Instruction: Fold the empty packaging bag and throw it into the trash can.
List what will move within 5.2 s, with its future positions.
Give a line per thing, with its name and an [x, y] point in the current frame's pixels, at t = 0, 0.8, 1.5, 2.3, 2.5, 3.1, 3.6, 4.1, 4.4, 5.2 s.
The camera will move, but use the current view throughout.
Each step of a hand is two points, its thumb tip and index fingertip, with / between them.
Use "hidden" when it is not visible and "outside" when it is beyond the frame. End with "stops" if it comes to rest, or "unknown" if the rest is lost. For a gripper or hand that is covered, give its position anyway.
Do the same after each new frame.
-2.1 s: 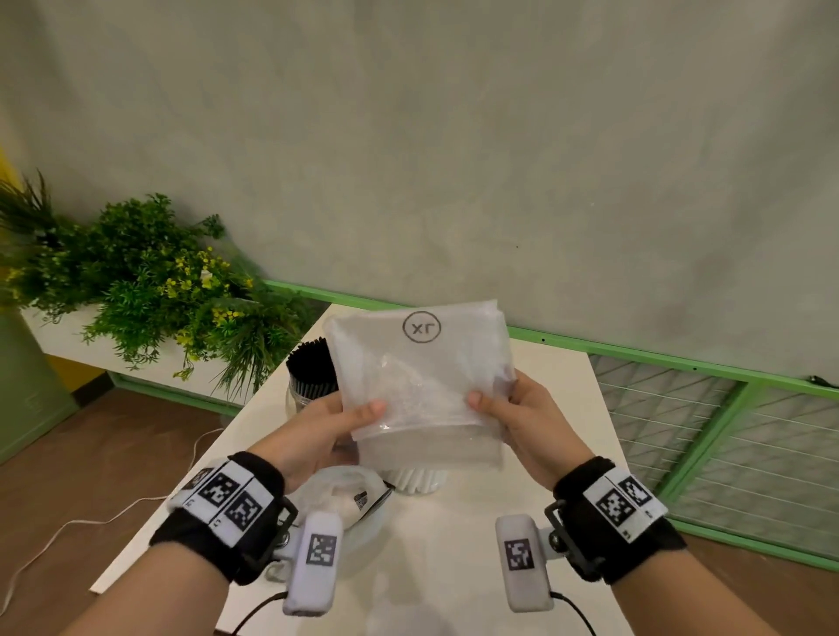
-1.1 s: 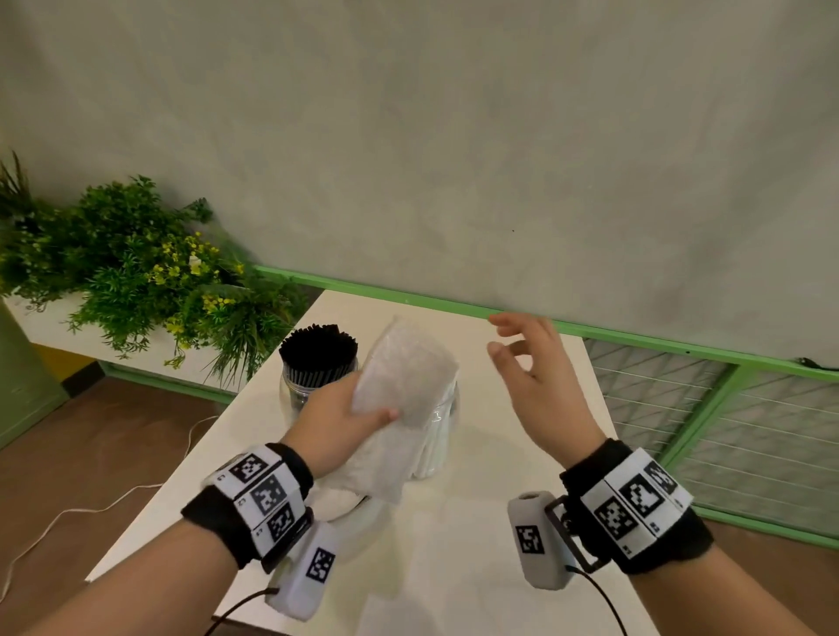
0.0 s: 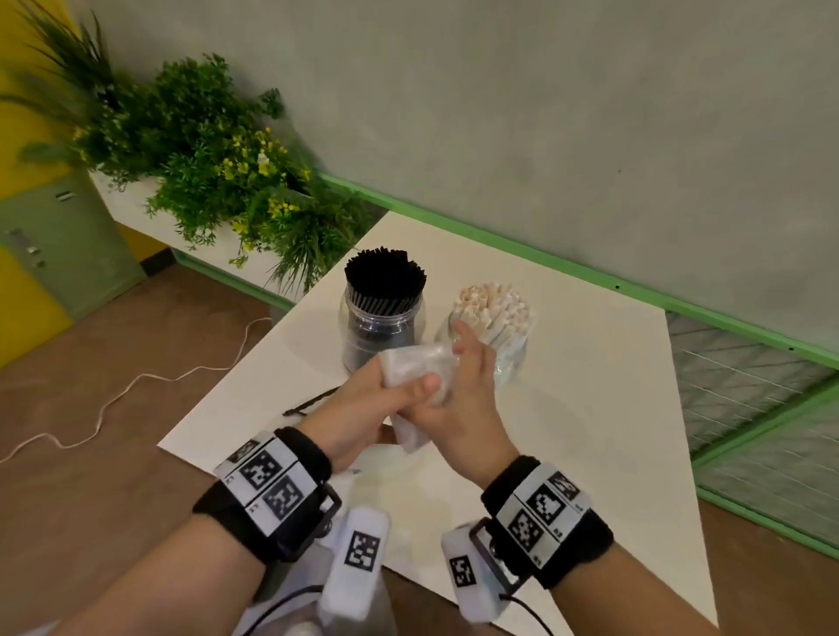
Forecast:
translucent plastic bag marked XL: [417, 380] [281, 516] [239, 558] stops
frosted Dazy bag with black zipper: [328, 413] [328, 413] [328, 413] [328, 413] [353, 424] [359, 439] [395, 399] [406, 412] [412, 423] [477, 432]

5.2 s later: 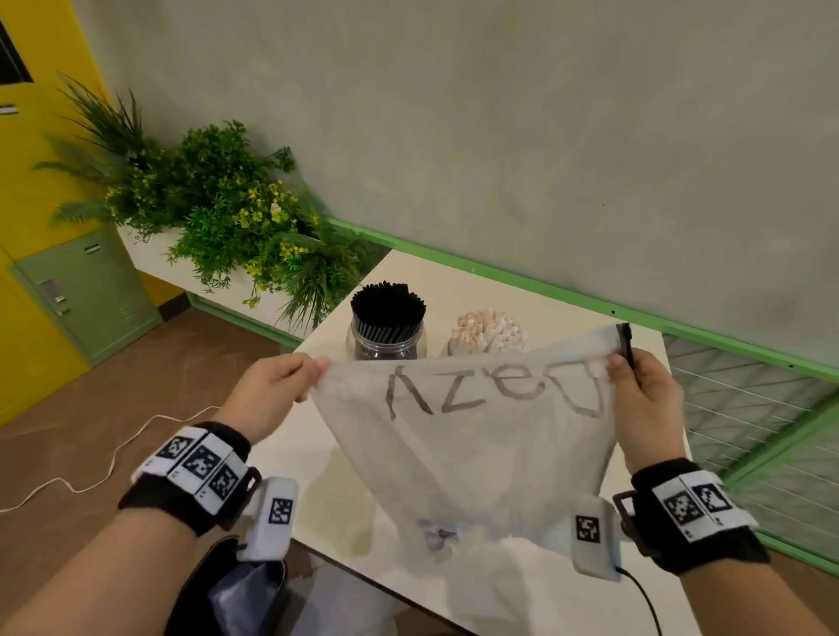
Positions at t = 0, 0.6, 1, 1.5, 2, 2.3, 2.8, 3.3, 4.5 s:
frosted Dazy bag with black zipper: [472, 439] [473, 515] [470, 504] [442, 518] [438, 522] [447, 505] [438, 514] [435, 527] [435, 471]
left hand: [325, 355]/[306, 392] [416, 514]/[399, 522] [375, 499]/[371, 494] [300, 516]/[353, 468] [317, 526]/[331, 520] [333, 471]/[318, 489] [372, 455]/[365, 429] [404, 563]/[410, 500] [443, 464]/[422, 441]
right hand: [616, 357]/[602, 362] [559, 527]/[566, 517] [540, 627]/[545, 620] [607, 623]/[550, 557] outside/[544, 584] [565, 565]/[568, 583] [496, 555]/[518, 501] [467, 591]/[493, 516] [434, 485]/[450, 472]

